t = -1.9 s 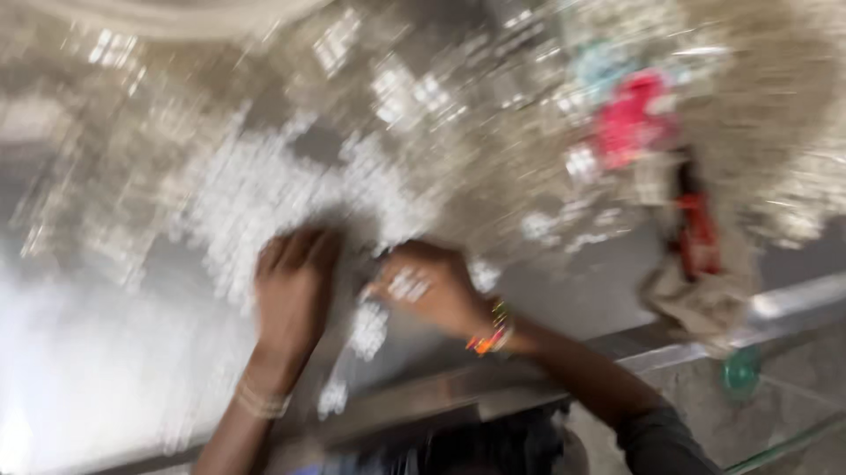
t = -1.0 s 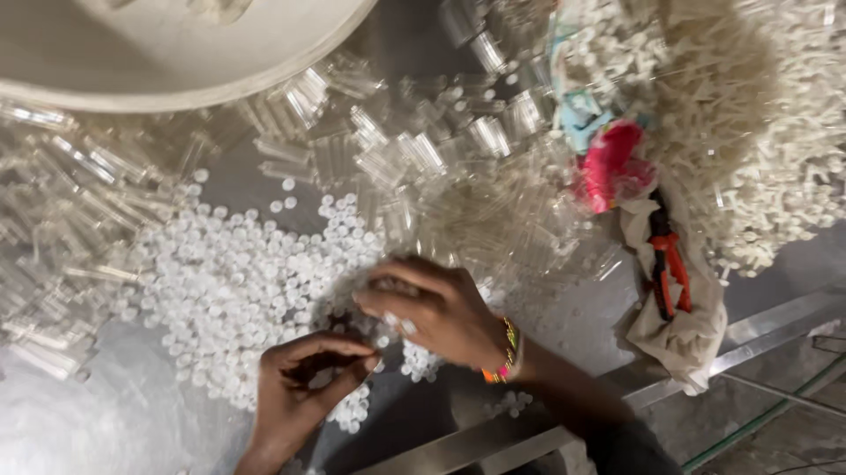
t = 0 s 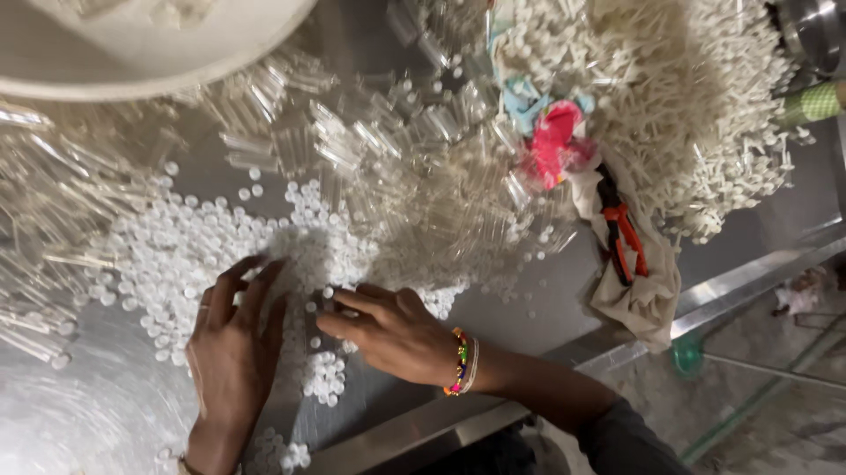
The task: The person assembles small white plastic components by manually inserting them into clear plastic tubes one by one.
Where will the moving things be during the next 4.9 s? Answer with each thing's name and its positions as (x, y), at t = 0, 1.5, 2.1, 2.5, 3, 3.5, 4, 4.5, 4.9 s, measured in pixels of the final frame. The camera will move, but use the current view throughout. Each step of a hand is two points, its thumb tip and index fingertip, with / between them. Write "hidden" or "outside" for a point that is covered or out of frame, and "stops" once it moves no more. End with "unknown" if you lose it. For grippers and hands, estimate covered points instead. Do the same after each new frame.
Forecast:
bunch of capped clear tubes: (348, 336) (415, 324) (374, 349) (432, 311) (395, 285) (414, 352) (383, 368) hidden hidden
clear plastic tube: hidden hidden hidden hidden hidden (356, 329) (325, 343) hidden hidden
left hand: (284, 299)/(277, 266) (343, 326)/(335, 316) (299, 308)/(293, 295) (289, 300)/(281, 301) (283, 299)/(281, 290) (336, 341)/(329, 326) (307, 312)/(302, 295) (287, 308)/(290, 291) (315, 324)/(320, 304)
right hand: (359, 332)/(328, 323) (371, 336)/(360, 299) (334, 330)/(338, 324) (382, 300)/(391, 287) (357, 283)/(351, 273) (366, 333)/(381, 321) (344, 333)/(345, 330) (164, 144)/(151, 92) (363, 296)/(345, 275)

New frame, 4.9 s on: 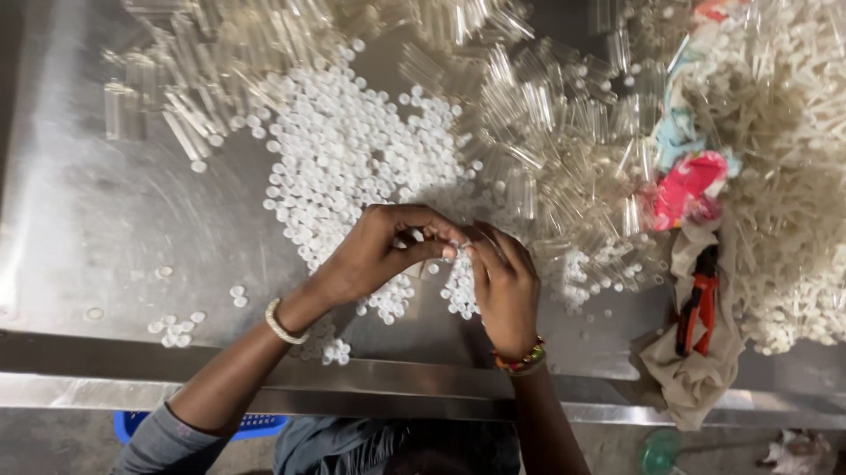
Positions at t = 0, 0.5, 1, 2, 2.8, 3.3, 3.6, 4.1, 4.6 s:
bunch of capped clear tubes: hidden hidden hidden (445, 111) (504, 286) (472, 274) stops
clear plastic tube: hidden hidden hidden hidden (473, 252) (446, 253) hidden hidden hidden
left hand: (445, 246)/(456, 233) (453, 267)/(456, 244) (436, 246)/(442, 232) (446, 239)/(457, 224) (446, 256)/(441, 235) (402, 204)/(406, 186) (408, 208)/(413, 199) (444, 241)/(458, 225) (430, 233)/(435, 222)
right hand: (477, 249)/(475, 223) (480, 266)/(475, 242) (454, 263)/(470, 260) (441, 119)/(433, 88) (474, 256)/(507, 242) (453, 263)/(471, 246) (490, 110)/(483, 95) (461, 194)/(468, 173) (445, 255)/(461, 246)

